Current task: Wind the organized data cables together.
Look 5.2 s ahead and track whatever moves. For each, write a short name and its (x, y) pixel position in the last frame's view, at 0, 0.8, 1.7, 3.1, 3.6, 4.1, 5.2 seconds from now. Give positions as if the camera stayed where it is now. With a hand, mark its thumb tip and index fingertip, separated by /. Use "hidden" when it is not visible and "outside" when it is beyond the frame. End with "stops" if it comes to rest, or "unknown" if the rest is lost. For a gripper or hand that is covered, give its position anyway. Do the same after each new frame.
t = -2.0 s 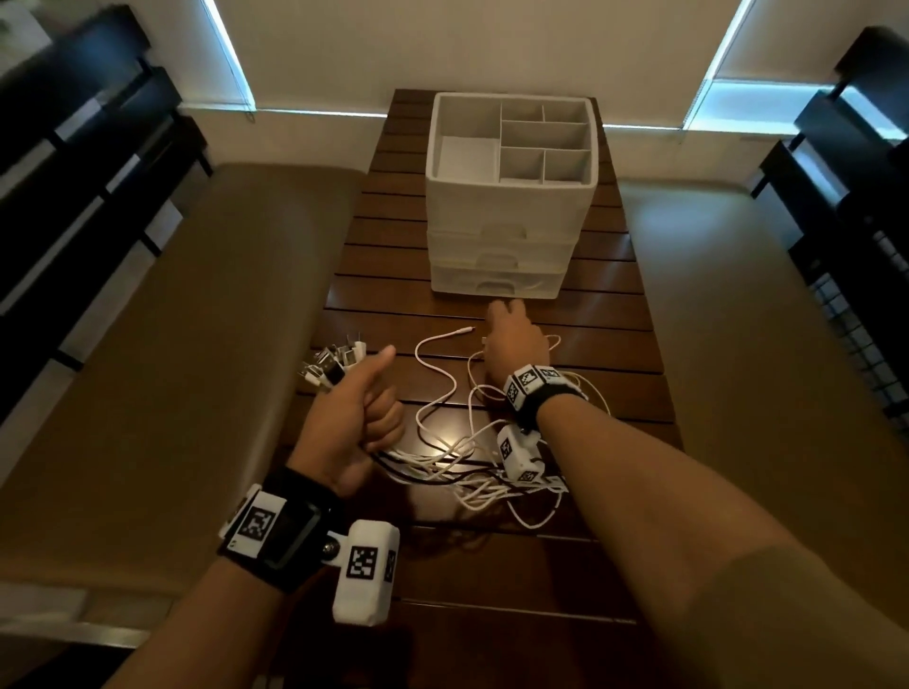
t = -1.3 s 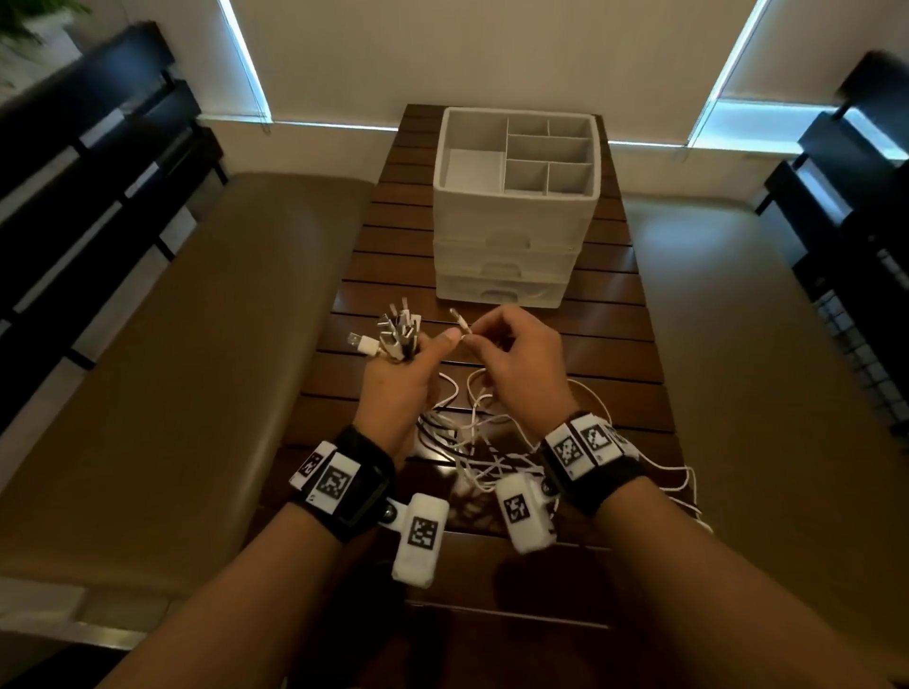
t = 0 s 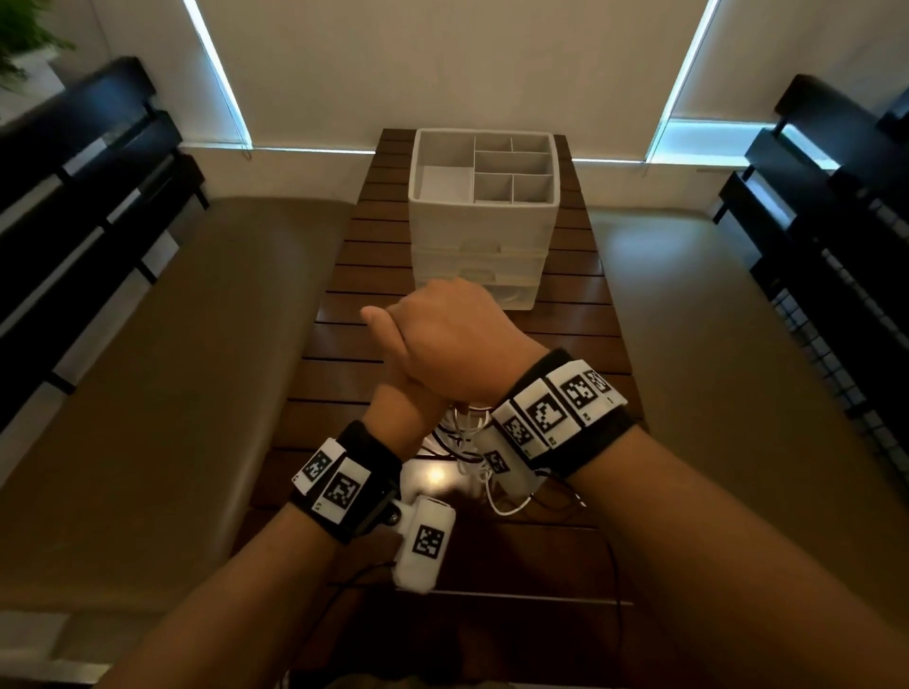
bundle of white and black data cables: (457, 433) (411, 385) (435, 356) (443, 427) (444, 410) (475, 423) (472, 389)
left hand: (460, 370)/(445, 354) (390, 286)/(361, 327) (309, 263)/(271, 302) (302, 298)/(269, 335) (272, 264)/(234, 309) (289, 280)/(263, 324) (421, 286)/(388, 331)
right hand: (364, 306)/(416, 353) (375, 390)/(396, 415) (529, 364)/(545, 365) (564, 441)/(596, 410) (579, 406)/(600, 420) (661, 409)/(683, 430) (491, 402)/(509, 402)

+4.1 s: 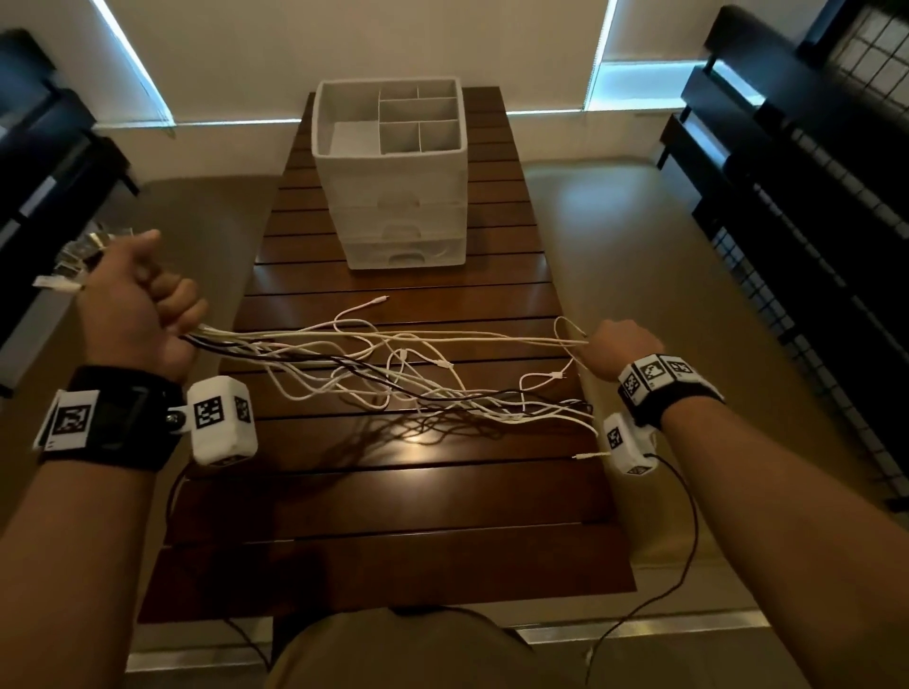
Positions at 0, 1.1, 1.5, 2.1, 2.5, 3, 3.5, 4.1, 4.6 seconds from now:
bundle of white and black data cables: (384, 369) (367, 333) (373, 356) (344, 398) (360, 408) (357, 360) (375, 378) (379, 366) (383, 381)
left hand: (157, 237)/(131, 282) (292, 230)/(257, 276) (262, 251)/(220, 296) (297, 321)/(260, 340) (315, 311)/(285, 337) (334, 275)/(332, 283) (371, 304)/(369, 298) (372, 299)/(376, 272) (379, 323)/(368, 284)
right hand: (577, 343)/(599, 361) (399, 348)/(415, 346) (460, 379)/(489, 384) (385, 300)/(385, 285) (387, 313)/(384, 308) (351, 289)/(348, 283) (348, 284)/(355, 273) (283, 242)/(279, 200) (296, 273)/(308, 293)

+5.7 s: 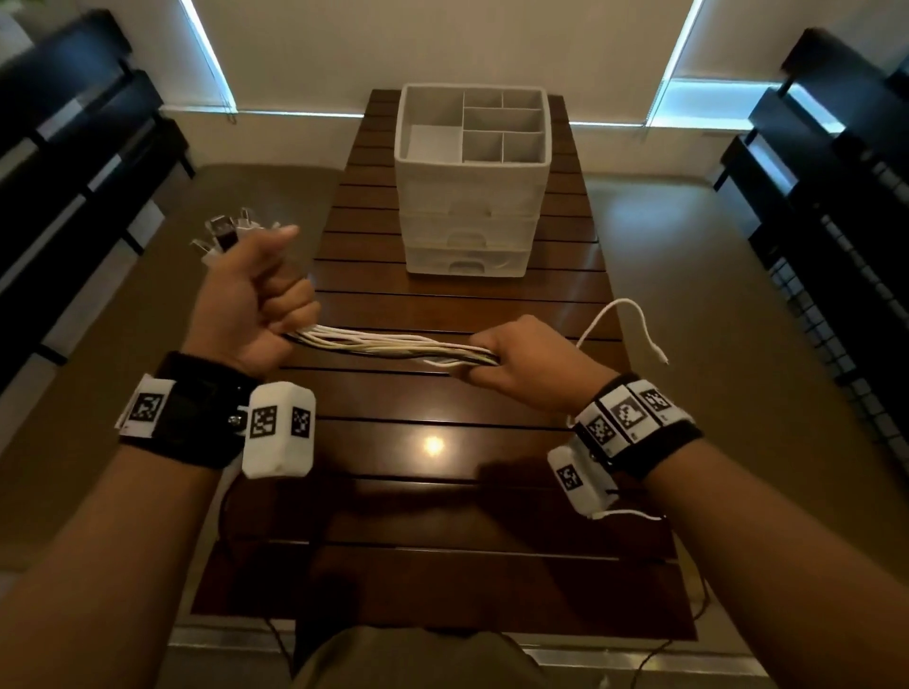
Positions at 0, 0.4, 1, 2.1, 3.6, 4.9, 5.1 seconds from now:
bundle of white and black data cables: (398, 345) (402, 367) (383, 352) (415, 373) (374, 288) (385, 308) (379, 309)
left hand: (286, 234)/(238, 273) (283, 261)/(242, 294) (285, 236)/(245, 271) (407, 294)/(400, 286) (324, 298)/(319, 305) (320, 314)/(311, 329) (342, 323)/(334, 337)
right hand: (462, 372)/(477, 378) (491, 397)/(504, 391) (423, 377)/(437, 381) (496, 341)/(498, 348) (516, 327)/(529, 335) (540, 332)/(543, 334) (528, 341)/(540, 345)

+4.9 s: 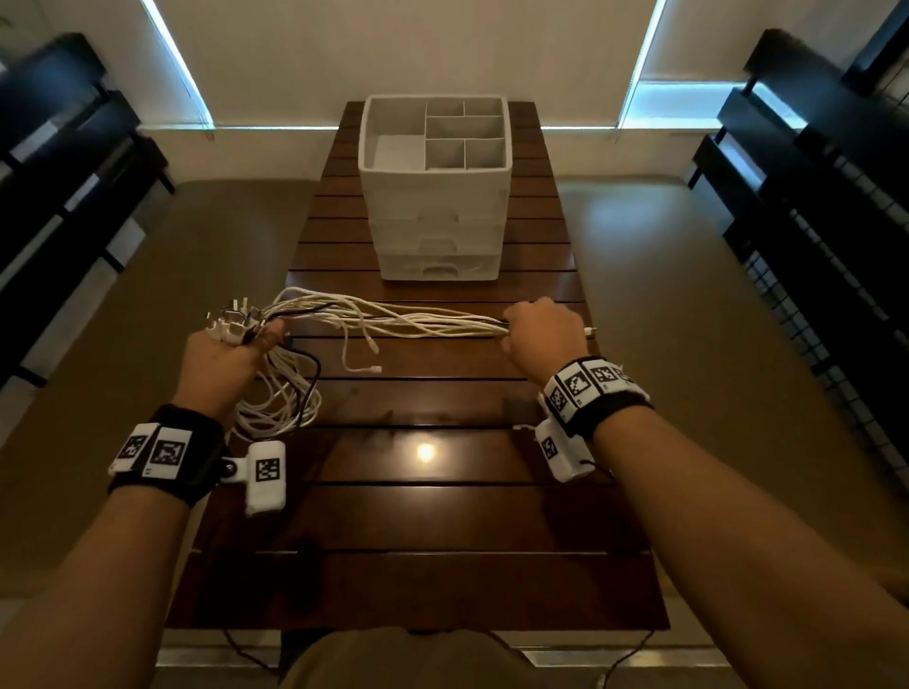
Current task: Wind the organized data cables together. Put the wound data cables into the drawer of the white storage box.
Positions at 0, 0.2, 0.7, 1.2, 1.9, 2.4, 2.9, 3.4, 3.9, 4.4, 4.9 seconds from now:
bundle of white and black data cables: (348, 315) (344, 317) (367, 336) (385, 374) (460, 364) (496, 384) (355, 353) (351, 354) (367, 365) (357, 358) (340, 355)
left hand: (283, 323)/(274, 338) (307, 332)/(297, 346) (363, 348)/(350, 365) (349, 328)/(350, 333) (360, 268)/(331, 304) (317, 272)/(295, 306) (243, 245)/(220, 283) (250, 266)/(212, 300) (279, 260)/(242, 302) (341, 259)/(307, 299) (213, 238)/(172, 278)
right hand: (504, 333)/(508, 335) (494, 342)/(507, 346) (416, 372)/(418, 266) (420, 352)/(447, 352) (345, 394)/(355, 348) (320, 366)/(352, 384) (395, 373)/(406, 368) (416, 360)/(432, 361) (395, 402)/(417, 349) (352, 364)/(374, 379) (440, 359)/(451, 366)

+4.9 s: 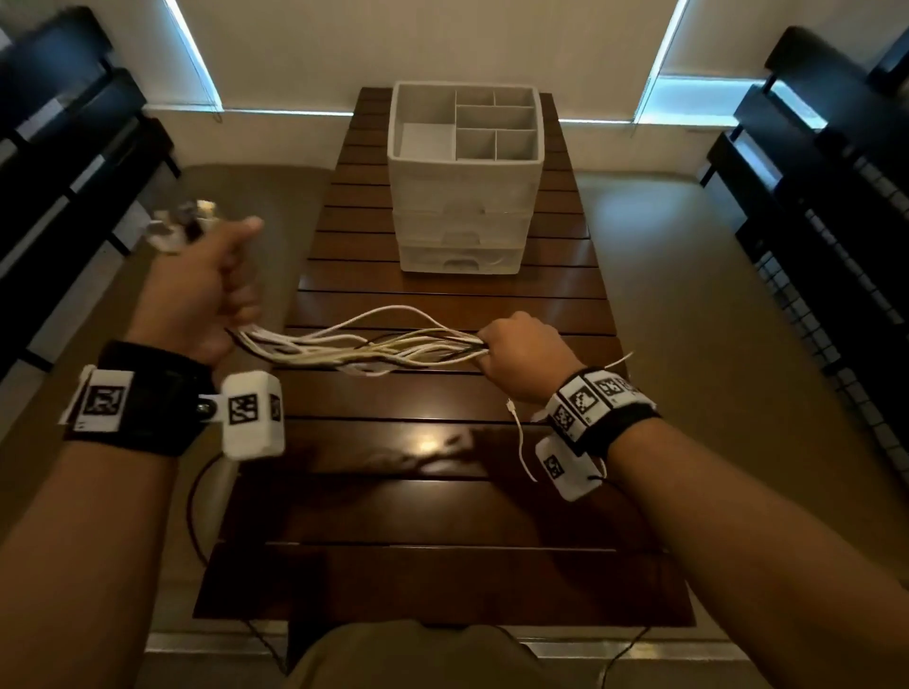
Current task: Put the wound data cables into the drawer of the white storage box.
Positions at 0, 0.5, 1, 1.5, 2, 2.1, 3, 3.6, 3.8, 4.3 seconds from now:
bundle of white and black data cables: (376, 348) (362, 330) (372, 337) (383, 355) (411, 405) (408, 398) (486, 375) (472, 317) (448, 297) (369, 322)
left hand: (254, 225)/(215, 266) (402, 302)/(403, 294) (371, 321)/(358, 344) (352, 301)/(353, 303) (462, 388)/(441, 366) (451, 385)/(435, 369) (511, 367)/(495, 373) (486, 320)/(479, 324) (444, 294)/(431, 309) (330, 333)/(315, 346)
right hand: (473, 354)/(483, 361) (394, 293)/(410, 292) (465, 334)/(481, 344) (470, 342)/(493, 341) (450, 339)/(459, 342) (441, 352)/(452, 343) (560, 342)/(586, 354) (635, 292)/(647, 306) (596, 289)/(598, 298) (526, 331)/(545, 342)

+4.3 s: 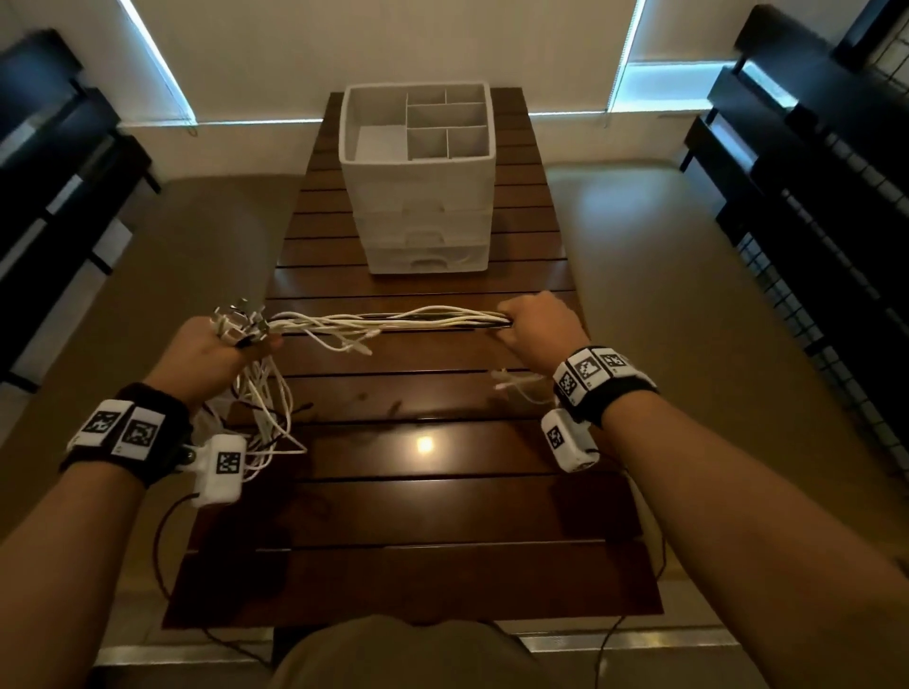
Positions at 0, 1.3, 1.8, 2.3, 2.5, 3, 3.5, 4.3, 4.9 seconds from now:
bundle of white and black data cables: (320, 327) (366, 370) (336, 368) (327, 356) (320, 339) (448, 391) (336, 268) (325, 273) (341, 290)
left hand: (281, 340)/(266, 353) (345, 333)/(336, 328) (310, 260)/(283, 288) (291, 266)/(279, 302) (303, 275)/(302, 296) (357, 308)/(376, 346) (307, 247)/(311, 296) (342, 226)/(362, 253) (367, 258)/(360, 273)
right hand: (481, 327)/(501, 337) (417, 344)/(427, 336) (339, 396)/(322, 308) (301, 364)/(329, 374) (314, 347)/(345, 372) (347, 333)/(359, 363) (350, 284)/(362, 307) (334, 245)/(326, 265) (352, 292)/(356, 278)

